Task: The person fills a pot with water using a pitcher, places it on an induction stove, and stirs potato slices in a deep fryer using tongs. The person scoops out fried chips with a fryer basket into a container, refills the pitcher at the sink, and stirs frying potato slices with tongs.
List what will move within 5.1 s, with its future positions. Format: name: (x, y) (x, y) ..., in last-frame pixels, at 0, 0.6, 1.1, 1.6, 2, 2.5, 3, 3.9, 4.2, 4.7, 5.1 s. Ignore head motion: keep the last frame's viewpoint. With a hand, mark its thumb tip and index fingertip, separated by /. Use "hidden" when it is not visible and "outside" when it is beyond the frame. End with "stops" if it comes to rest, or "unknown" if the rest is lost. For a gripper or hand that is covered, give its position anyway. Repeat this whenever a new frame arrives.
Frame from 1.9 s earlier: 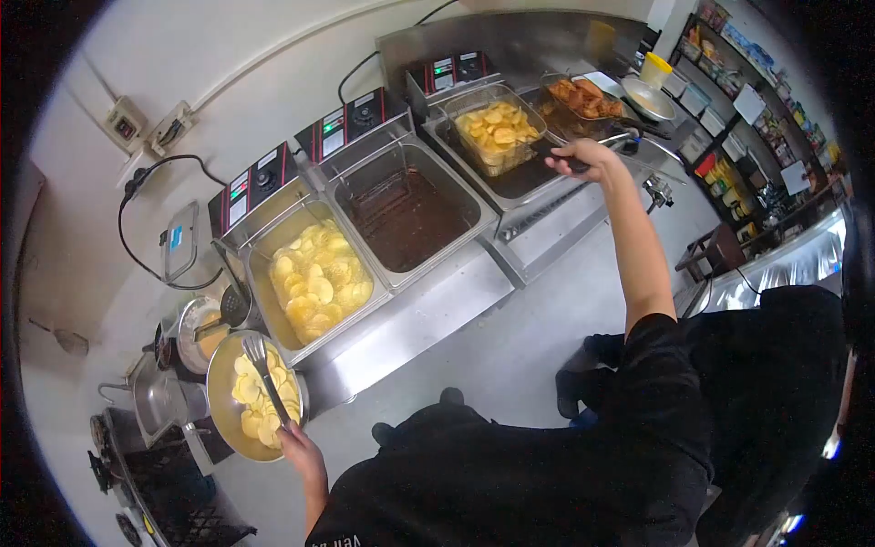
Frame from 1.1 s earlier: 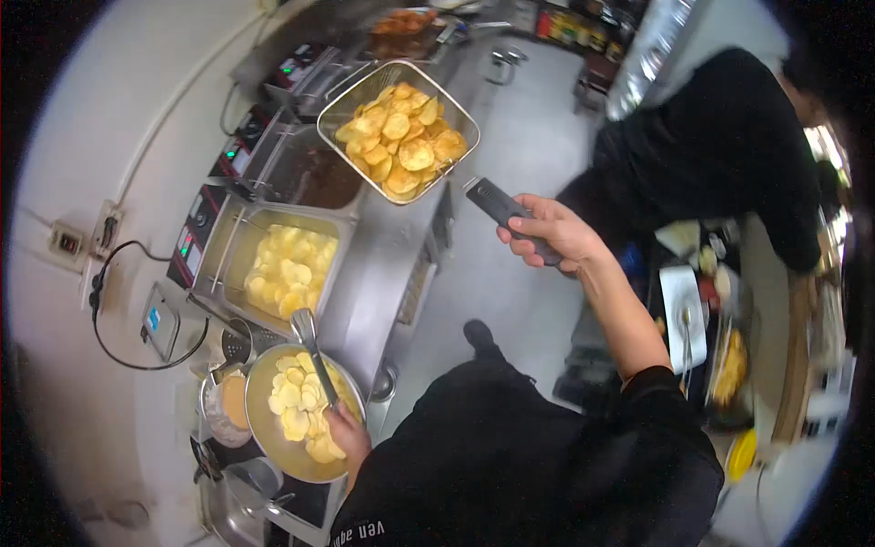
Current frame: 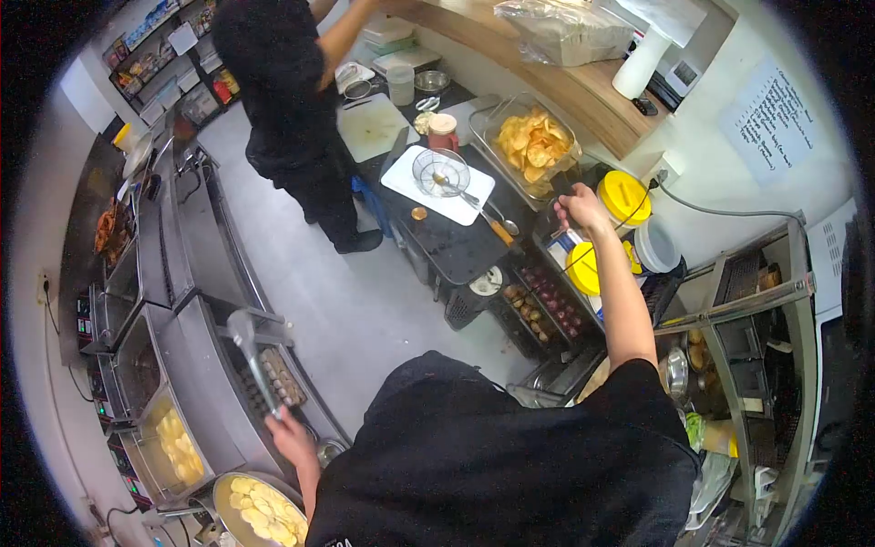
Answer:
wire fryer basket with black handle: (528, 144) (535, 125) (530, 128) (538, 129) (539, 122) (503, 108) (429, 172) (105, 341) (84, 332) (97, 305) (109, 303)
metal tongs: (257, 366) (450, 227) (471, 224) (471, 221) (479, 225) (458, 229) (324, 275) (224, 512) (225, 500) stops
left hand: (284, 408)/(281, 415) (440, 271)/(429, 279) (461, 267)/(450, 272) (461, 263)/(450, 269) (468, 267)/(457, 272) (452, 273)/(442, 277) (348, 315)/(349, 325) (257, 512)/(262, 512) (255, 502)/(260, 502) (248, 494)/(255, 497) (244, 486)/(251, 492)
right hand: (560, 200)/(562, 194) (547, 171)/(556, 159) (555, 162)/(561, 149) (576, 176)/(578, 162) (582, 188)/(582, 169) (562, 178)/(558, 155) (526, 234)/(518, 211) (148, 341)/(152, 337) (104, 311)/(110, 314) (93, 267)/(96, 267) (95, 256)/(98, 256)

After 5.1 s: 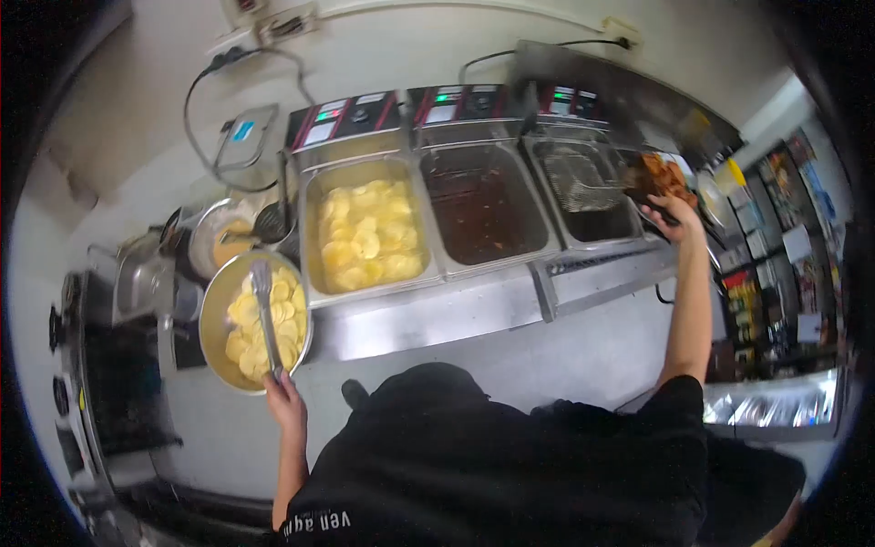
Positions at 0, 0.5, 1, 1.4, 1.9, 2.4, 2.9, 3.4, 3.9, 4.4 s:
metal tongs: (268, 321) (281, 331) (253, 325) (236, 308) (316, 263) (356, 244) (344, 232) (369, 218) (330, 259) (340, 261)
left hand: (283, 373)/(277, 371) (294, 382)/(288, 384) (267, 376)/(268, 380) (249, 372)/(254, 364) (233, 379)/(237, 378) (232, 371)/(239, 376) (221, 362)/(201, 354) (217, 365)/(200, 352) (217, 365)/(200, 350) (219, 365)/(207, 349)
right hand: (653, 197)/(651, 198) (646, 192)/(651, 201) (450, 275)/(450, 271) (234, 368)/(240, 350) (339, 308)/(359, 280) (380, 247)/(389, 236) (364, 231)/(373, 226) (385, 223)/(399, 215) (351, 290)/(374, 289) (351, 264)/(370, 264)

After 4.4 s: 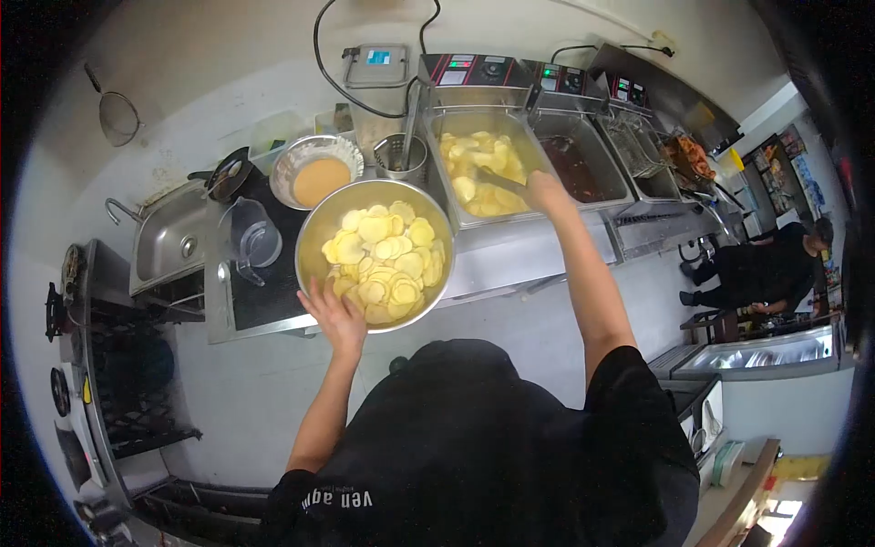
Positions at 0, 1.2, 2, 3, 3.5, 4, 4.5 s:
metal tongs: (505, 183) (533, 130) (476, 130) (538, 146) (436, 207) (398, 243) (374, 258)
left hand: (344, 299)/(330, 279) (348, 300)/(342, 288) (346, 296)/(344, 290) (348, 286)/(333, 272) (340, 307)/(320, 283) (340, 305)/(326, 283) (304, 386)/(281, 365)
right hand: (522, 185)/(533, 188) (556, 152)/(559, 153) (504, 135)/(500, 128) (566, 158)/(568, 141) (485, 220)/(484, 205) (451, 272)/(446, 252) (372, 297)/(374, 275)

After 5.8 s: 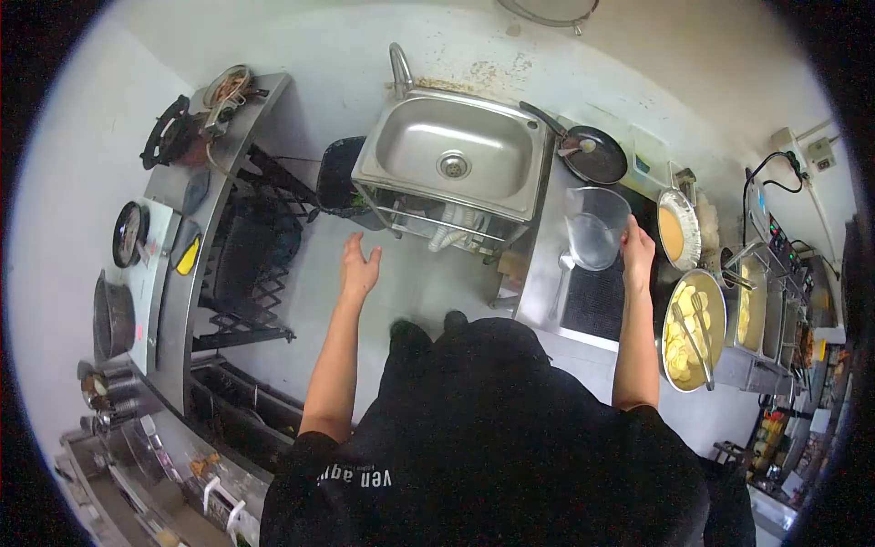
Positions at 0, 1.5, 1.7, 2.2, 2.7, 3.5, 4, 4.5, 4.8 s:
clear plastic pitcher: (596, 227) (506, 184) (491, 176) (449, 134) (490, 124) (527, 176) (527, 177) (529, 180) (532, 182)
left hand: (378, 249)/(360, 232) (352, 194)/(350, 179) (351, 196)/(351, 182) (350, 199)/(353, 182) stops
right hand: (635, 218)/(626, 239) (521, 153)/(524, 180) (500, 144)/(506, 170) (453, 102)/(464, 125) (511, 95)/(505, 117) (555, 146)/(543, 174) stops

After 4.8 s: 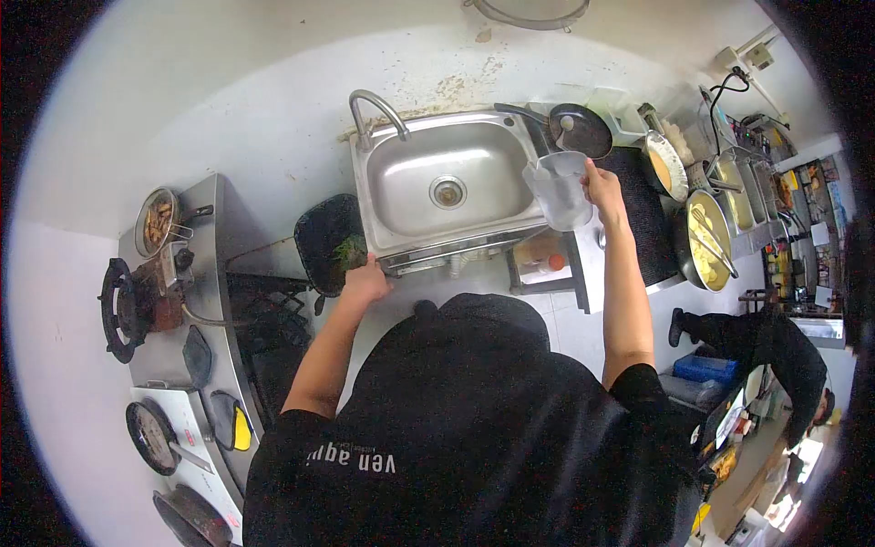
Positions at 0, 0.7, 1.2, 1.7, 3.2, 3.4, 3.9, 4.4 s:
clear plastic pitcher: (562, 190) (547, 154) (541, 154) (545, 162) (562, 193) (560, 193) (548, 196) (518, 191)
right hand: (587, 160)/(580, 182) (562, 119)/(569, 137) (570, 121)/(565, 142) (571, 129)/(569, 153) (583, 155)/(585, 184) (581, 157)/(584, 187) (567, 158)/(576, 192) (529, 155)/(542, 185)

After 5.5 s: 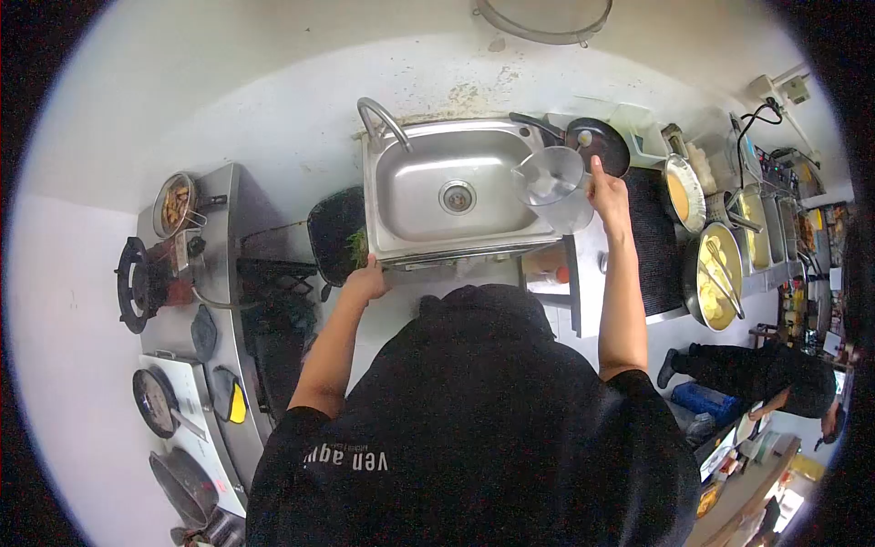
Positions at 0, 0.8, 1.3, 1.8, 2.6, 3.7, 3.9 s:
clear plastic pitcher: (556, 189) (548, 187) (548, 190) (543, 192) stops
right hand: (594, 158)/(592, 196) (579, 156)/(580, 190) (579, 159)/(579, 193) (573, 159)/(575, 194) stops

